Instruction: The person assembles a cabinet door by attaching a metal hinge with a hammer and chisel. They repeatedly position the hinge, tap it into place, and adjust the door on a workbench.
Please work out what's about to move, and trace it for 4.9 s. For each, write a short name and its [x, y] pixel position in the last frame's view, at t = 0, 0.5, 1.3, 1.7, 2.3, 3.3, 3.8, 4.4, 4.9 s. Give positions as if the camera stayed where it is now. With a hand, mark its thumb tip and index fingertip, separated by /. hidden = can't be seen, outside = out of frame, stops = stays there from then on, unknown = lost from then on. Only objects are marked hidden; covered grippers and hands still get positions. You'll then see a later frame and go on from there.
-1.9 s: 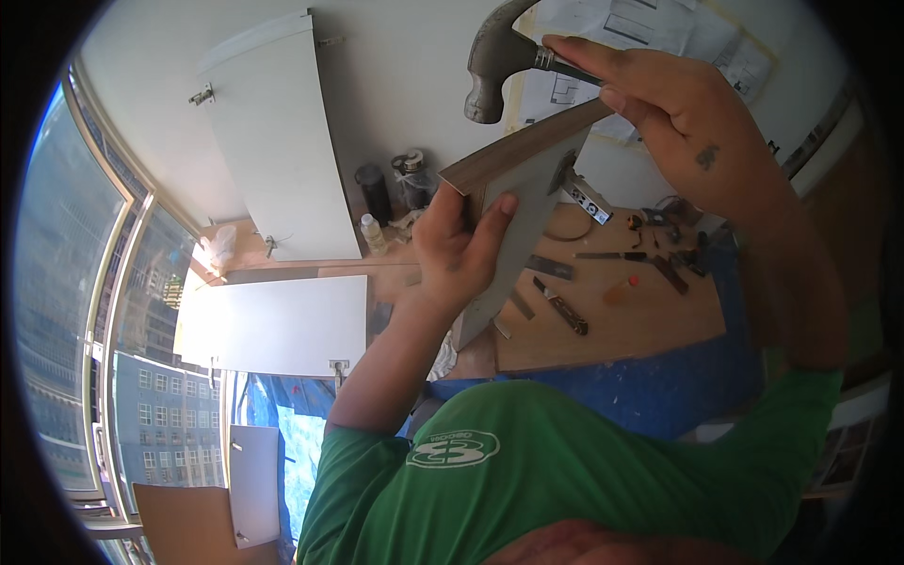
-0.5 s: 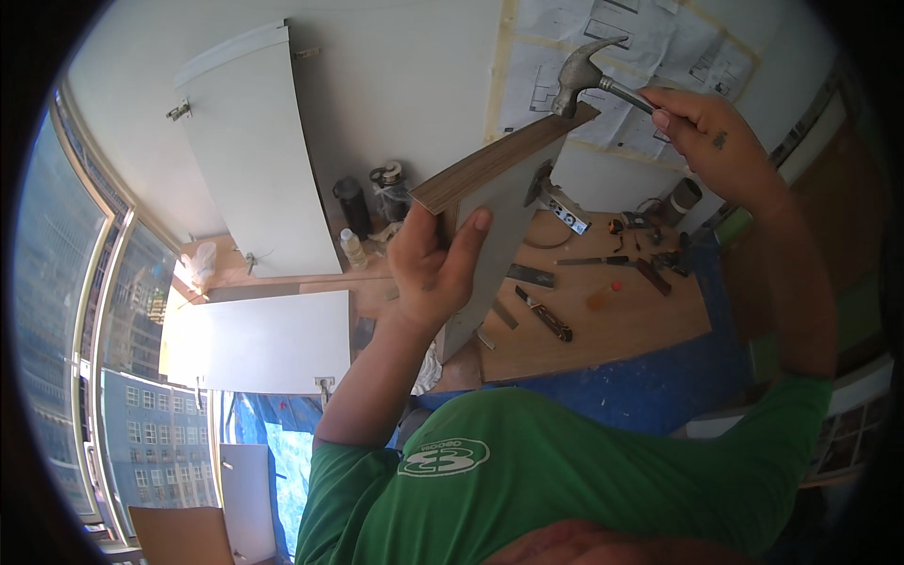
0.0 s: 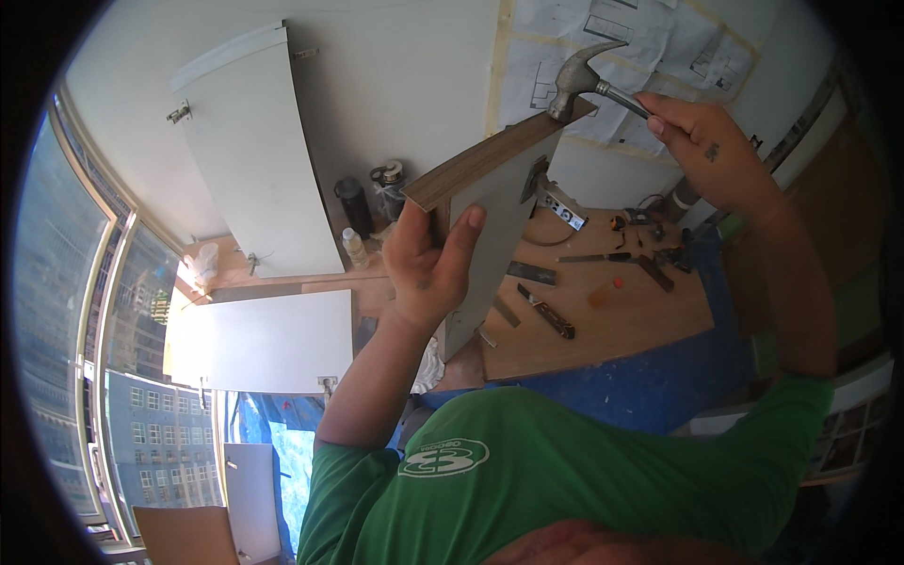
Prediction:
claw hammer with teal grip: [624, 99] [625, 89] [610, 103] [612, 88] [559, 121] [515, 127] [548, 101] [607, 77] [618, 86]
left hand: [475, 213]/[451, 182] [473, 212]/[449, 177] [468, 206]/[445, 175] [467, 205]/[446, 176] [471, 208]/[448, 176] [477, 218]/[452, 181] [473, 212]/[450, 181] [466, 211]/[443, 179] [448, 206]/[425, 174]
right hand: [657, 114]/[641, 92] [655, 114]/[639, 89] [646, 117]/[626, 88] [642, 119]/[618, 88] [614, 132]/[572, 97] [583, 131]/[538, 96] [596, 113]/[565, 85] [643, 95]/[618, 79] [644, 112]/[633, 102]

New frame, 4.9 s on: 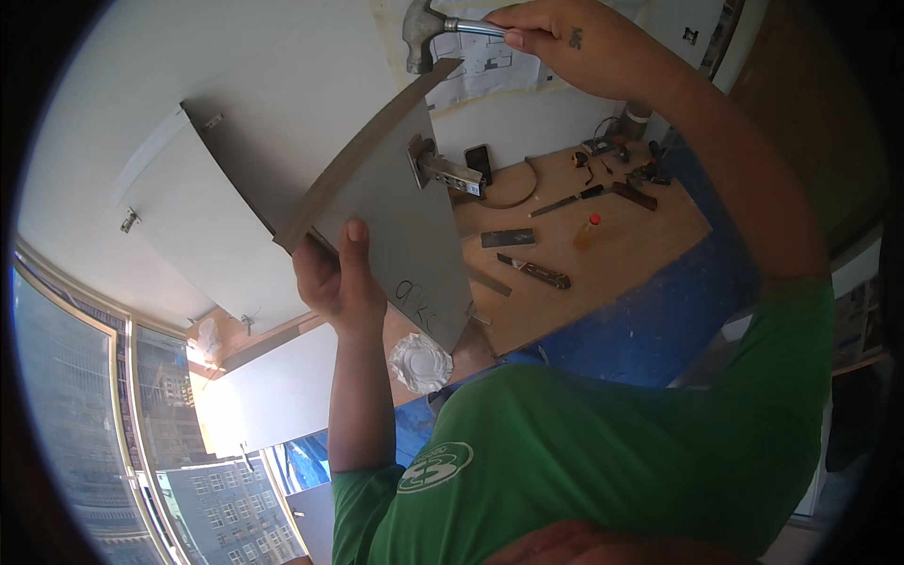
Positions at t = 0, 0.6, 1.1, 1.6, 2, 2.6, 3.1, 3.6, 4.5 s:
grey cabinet door marked 'akc' with hinges and wood edge strip: [395, 226] [414, 237] [407, 248] [406, 239] [412, 224] [395, 222] [389, 232] [398, 229] [417, 236]
claw hammer with teal grip: [477, 28] [607, 354] [606, 281] stops
left hand: [348, 223]/[322, 201] [306, 237]/[283, 219] [313, 262]/[285, 239] [320, 252]/[293, 236] [332, 232]/[307, 217] [321, 224]/[304, 207] [318, 222]/[298, 208] [328, 224]/[306, 207] [321, 231]/[302, 211]
right hand: [517, 42]/[507, 37] [598, 348]/[597, 352] [598, 285]/[599, 284] [601, 284]/[606, 274] [571, 416]/[577, 421] [577, 358]/[577, 361] [577, 370]/[580, 375] [574, 369]/[574, 377] [575, 376]/[581, 383]

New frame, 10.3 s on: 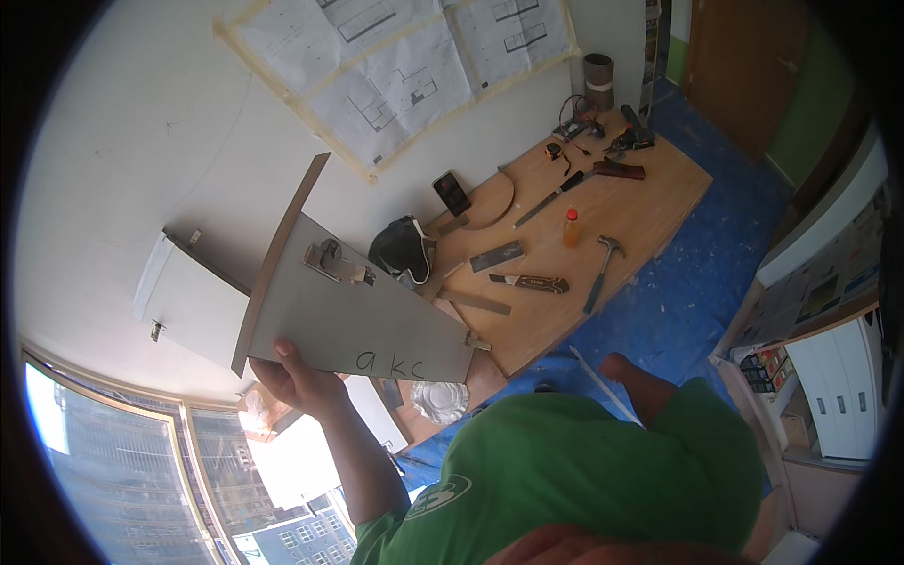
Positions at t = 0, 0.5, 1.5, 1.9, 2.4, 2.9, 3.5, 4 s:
grey cabinet door marked 'akc' with hinges and wood edge strip: [353, 316] [353, 316] [339, 315] [322, 333] [348, 334] [413, 340] [500, 338] [484, 353]
left hand: [271, 347]/[264, 328] [271, 348]/[266, 329] [344, 333]/[332, 328] [315, 354]/[308, 336] [287, 371]/[297, 335] [372, 370]/[374, 353] [460, 401]/[454, 395] [446, 403]/[435, 398]
right hand: [598, 373]/[605, 375] [597, 371]/[605, 373] [602, 373]/[608, 377] [580, 349]/[580, 350] [483, 339]/[463, 310] [512, 348]/[508, 336] [576, 364]/[584, 356] [549, 379]/[559, 368]

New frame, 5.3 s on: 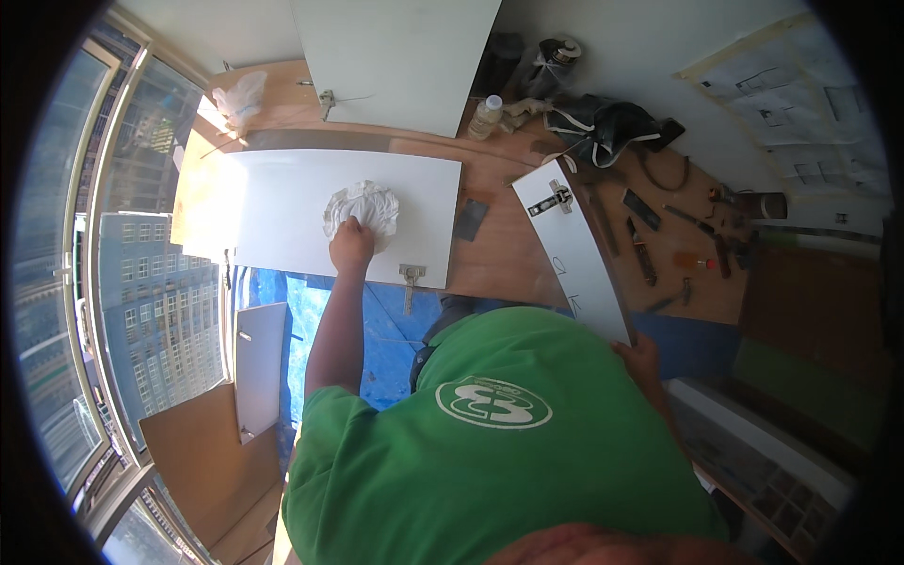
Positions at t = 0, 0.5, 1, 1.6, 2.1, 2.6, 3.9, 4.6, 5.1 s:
grey cabinet door marked 'akc' with hinges and wood edge strip: [579, 257] [656, 201] [724, 164] [693, 170] [708, 204] [707, 218] [676, 234] [711, 244] [702, 236]
claw hammer with teal grip: [671, 298] [671, 298] [671, 298] [671, 298] [671, 298] [671, 298] [670, 304] [789, 322] [844, 233]
left hand: [360, 228]/[358, 231] [563, 119]/[554, 93] [766, 50]/[733, 41] [742, 70]/[707, 41] [674, 184]/[672, 125] [692, 208]/[688, 156] [715, 197]/[679, 134] [744, 211]/[713, 161] [726, 209]/[709, 170]
right hand: [614, 344]/[620, 339] [665, 314]/[667, 296] [662, 291]/[666, 267] [634, 281]/[637, 255] [594, 316]/[597, 315] [588, 354]/[590, 358] [652, 296]/[650, 298] [770, 323]/[758, 316] [828, 266]/[832, 222]

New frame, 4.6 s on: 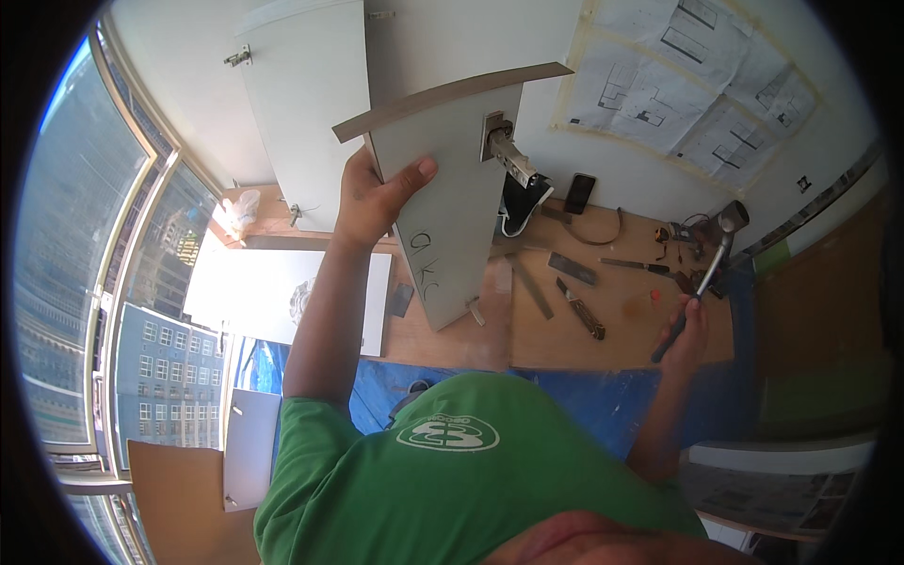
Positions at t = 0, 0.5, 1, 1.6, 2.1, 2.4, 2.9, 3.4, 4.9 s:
grey cabinet door marked 'akc' with hinges and wood edge strip: [449, 205] [440, 203] [427, 206] [418, 207] [416, 215] [417, 218] [413, 219] [420, 221] [467, 172]
claw hammer with teal grip: [706, 278] [544, 101] [529, 89] [445, 107] [423, 123] [412, 133] [412, 124] [453, 106] [529, 94]
left hand: [428, 160]/[423, 150] [435, 171]/[434, 158] [430, 168]/[433, 159] [429, 164]/[433, 152] [432, 165]/[435, 153] [432, 166]/[436, 154] [431, 163]/[432, 152] [438, 173]/[442, 158] [460, 197]/[460, 179]
right hand: [698, 300]/[683, 301] [555, 135]/[548, 105] [529, 117]/[525, 90] [451, 156]/[439, 115] [428, 178]/[419, 128] [428, 195]/[418, 147] [406, 169]/[393, 127] [457, 152]/[428, 105] [532, 98]/[562, 121]

